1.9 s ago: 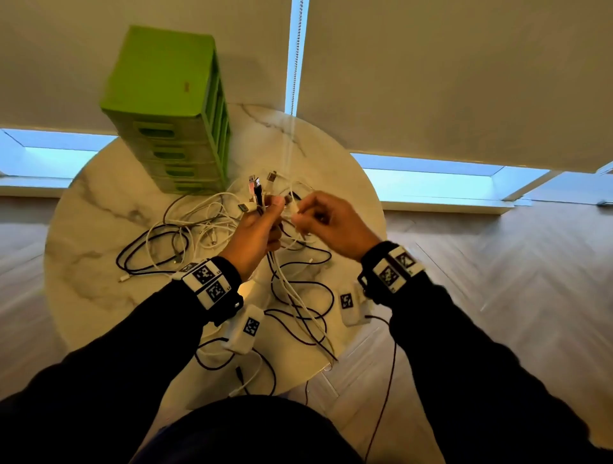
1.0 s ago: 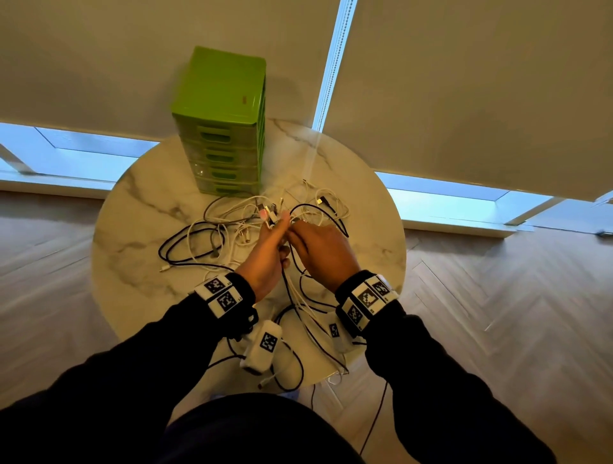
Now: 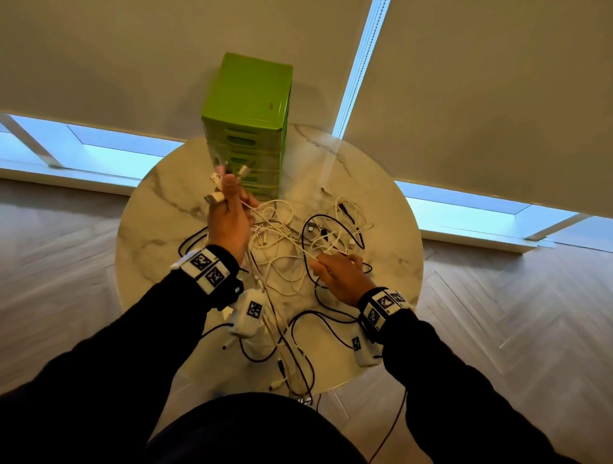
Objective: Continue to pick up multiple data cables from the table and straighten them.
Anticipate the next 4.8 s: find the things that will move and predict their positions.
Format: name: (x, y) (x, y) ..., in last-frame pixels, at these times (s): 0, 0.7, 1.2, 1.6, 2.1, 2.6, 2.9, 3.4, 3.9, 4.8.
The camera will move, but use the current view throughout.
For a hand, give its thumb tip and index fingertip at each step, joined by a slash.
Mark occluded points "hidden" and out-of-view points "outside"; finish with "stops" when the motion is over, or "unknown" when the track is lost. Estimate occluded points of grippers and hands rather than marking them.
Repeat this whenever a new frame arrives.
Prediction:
bundle of data cables: (243, 234) (268, 240) (274, 234) (203, 194) (259, 237) (245, 219) (229, 221) (273, 240) (371, 288) (385, 305)
thin white cable: (287, 239) (288, 226) (285, 227) (272, 216) (284, 217) (283, 220) (275, 215) (297, 217) (394, 297) (462, 331)
left hand: (224, 173)/(249, 199) (268, 187)/(283, 211) (263, 183)/(276, 203) (176, 131)/(193, 152) (266, 178)/(269, 199) (246, 159)/(250, 183) (218, 156)/(230, 181) (282, 176)/(292, 207) (404, 232)/(393, 262) (424, 261)/(416, 278)
right hand: (313, 261)/(319, 277) (288, 220)/(293, 235) (288, 233)/(290, 248) (324, 244)/(329, 260) (278, 209)/(282, 221) (301, 238)/(308, 255) (316, 219)/(316, 233) (304, 204)/(301, 216) (388, 311)/(375, 310) (478, 391)/(469, 394)

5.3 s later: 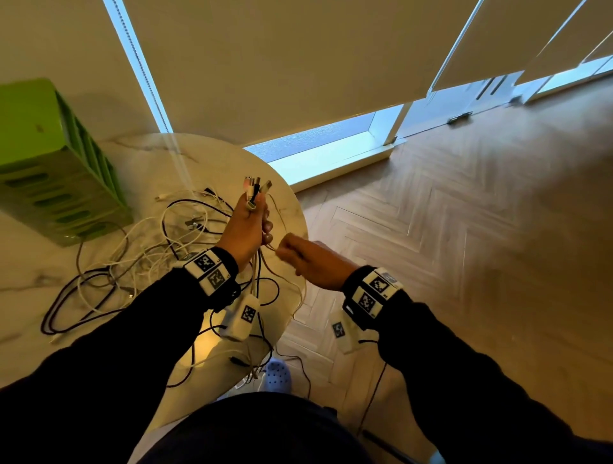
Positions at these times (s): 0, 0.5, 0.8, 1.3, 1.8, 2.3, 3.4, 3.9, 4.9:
bundle of data cables: (259, 249) (244, 242) (228, 245) (198, 208) (189, 238) (182, 230) (174, 257) (172, 283) (171, 273)
thin white cable: (283, 251) (273, 279) hidden hidden hidden hidden hidden hidden hidden
thick white cable: hidden hidden hidden hidden hidden (200, 191) (176, 232) (179, 232) (152, 235)
left hand: (261, 191)/(268, 202) (245, 185)/(248, 207) (225, 174)/(218, 203) (147, 154)/(140, 167) (160, 179)/(156, 194) (165, 189)/(161, 200) (161, 206)/(168, 218) (180, 239)/(190, 246) (144, 218)/(157, 223)
right hand: (277, 251)/(281, 252) (291, 288)/(289, 240) (225, 282)/(244, 294) (273, 237)/(281, 232) (229, 264)/(248, 290) (200, 196)/(206, 188) (188, 235)/(175, 232) (175, 220)/(180, 232) (159, 241)/(161, 243)

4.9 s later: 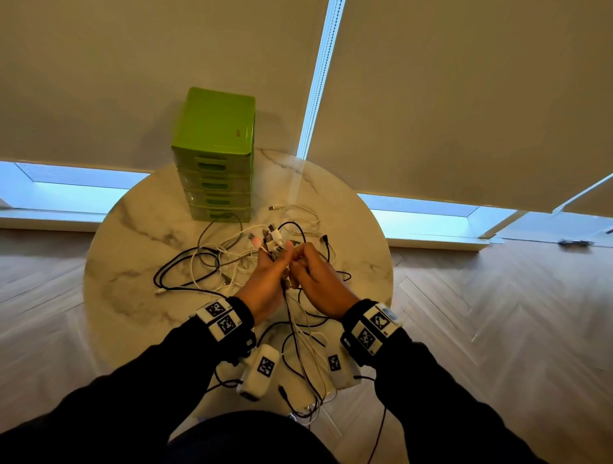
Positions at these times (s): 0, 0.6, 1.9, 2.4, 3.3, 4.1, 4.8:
bundle of data cables: (285, 292) (274, 284) (237, 236) (225, 248) (250, 259) (369, 307) (377, 315)
thick white cable: (287, 254) (279, 263) (265, 249) (275, 195) (302, 264) (426, 305) (391, 375)
left hand: (292, 239)/(289, 242) (269, 225)/(275, 257) (210, 173)/(222, 194) (238, 189)/(251, 208) (269, 186)/(275, 209) (398, 252)/(401, 275) (405, 255)/(399, 282)
right hand: (292, 261)/(291, 263) (280, 268)/(281, 274) (279, 266)/(284, 285) (282, 218)/(291, 237) (330, 235)/(322, 238) (434, 323)/(428, 334) (376, 343)/(372, 320)

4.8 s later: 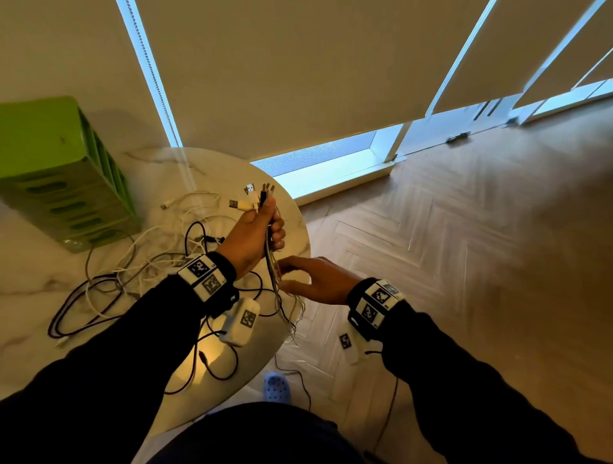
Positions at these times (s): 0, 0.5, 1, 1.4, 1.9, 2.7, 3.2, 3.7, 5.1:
bundle of data cables: (272, 258) (271, 258) (260, 246) (258, 250) (189, 234) (151, 264) (162, 274) (183, 263) (131, 293)
thick white cable: (299, 301) (304, 289) (309, 276) hidden hidden hidden hidden hidden hidden
grey braided cable: hidden hidden hidden hidden hidden (224, 237) (223, 242) (202, 166) (153, 276)
left hand: (271, 194)/(275, 220) (273, 199)/(282, 222) (251, 186)/(266, 204) (249, 186)/(247, 212) (129, 154)/(133, 164) (145, 210)/(140, 228) (157, 225)/(155, 244) (176, 219)/(184, 233) (86, 242)/(117, 258)
right hand: (282, 283)/(276, 265) (268, 256)/(271, 249) (316, 302)/(323, 261) (256, 292)/(282, 294) (241, 298)/(254, 295) (223, 231)/(231, 230) (229, 242)/(232, 236) (205, 170)/(201, 158) (171, 278)/(180, 292)

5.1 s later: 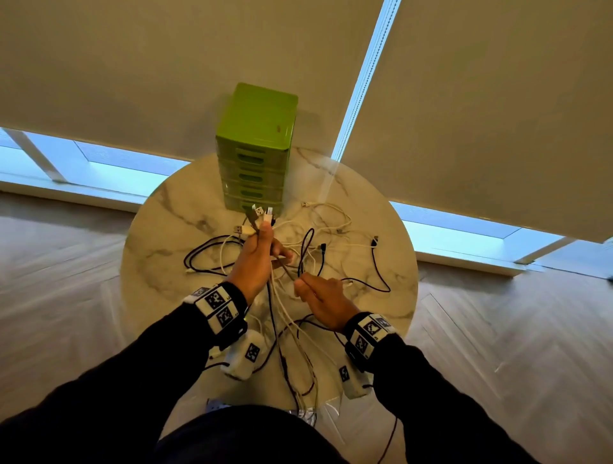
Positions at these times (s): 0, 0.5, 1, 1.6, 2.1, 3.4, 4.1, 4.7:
bundle of data cables: (271, 279) (230, 257) (254, 246) (207, 228) (244, 250) (370, 276) (412, 323) (387, 301)
grey braided cable: (289, 273) (283, 222) (272, 231) (270, 218) (258, 229) (394, 274) (424, 374) (444, 336)
left hand: (265, 221)/(277, 245) (230, 185)/(237, 215) (241, 180)/(255, 207) (196, 152)/(206, 180) (244, 187)/(255, 211) (387, 221)/(391, 239) (438, 268)/(435, 289) (406, 246)/(406, 268)
right hand: (298, 280)/(297, 296) (307, 230)/(310, 249) (269, 239)/(273, 259) (308, 236)/(313, 251) (257, 227)/(257, 246) (361, 316)/(362, 305) (411, 370)/(427, 336) (461, 366)/(463, 371)

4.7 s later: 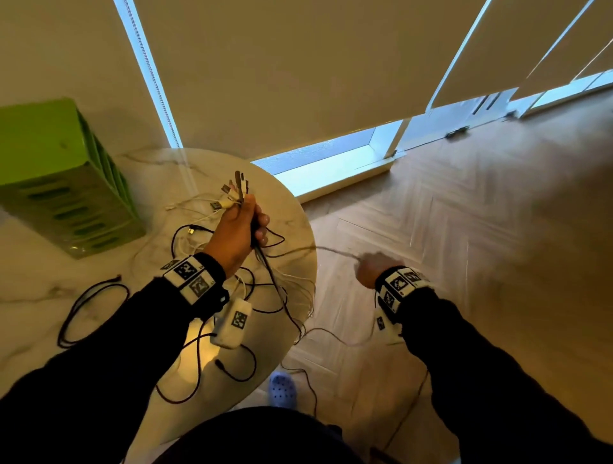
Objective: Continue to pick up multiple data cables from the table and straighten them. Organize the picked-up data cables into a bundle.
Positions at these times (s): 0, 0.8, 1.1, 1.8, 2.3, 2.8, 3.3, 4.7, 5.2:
bundle of data cables: (261, 251) (284, 248) (296, 254) (360, 251) (392, 224) (371, 244) (296, 258) (221, 247) (223, 244)
black cable: (192, 234) (192, 234) (192, 234) (192, 234) (192, 234) (192, 234) (192, 234) (259, 254) (252, 231)
left hand: (250, 195)/(259, 214) (263, 193)/(264, 219) (319, 214)/(313, 217) (369, 226)/(344, 176) (375, 254)/(372, 276) (379, 202)/(392, 205) (291, 204)/(281, 234) (210, 206)/(206, 216) (211, 197)/(199, 209)
right hand: (354, 262)/(360, 264) (323, 269)/(336, 267) (278, 258)/(278, 233) (355, 224)/(351, 234) (400, 194)/(411, 210) (358, 239)/(371, 245) (318, 283)/(333, 287) (263, 227)/(269, 224) (229, 185)/(225, 177)

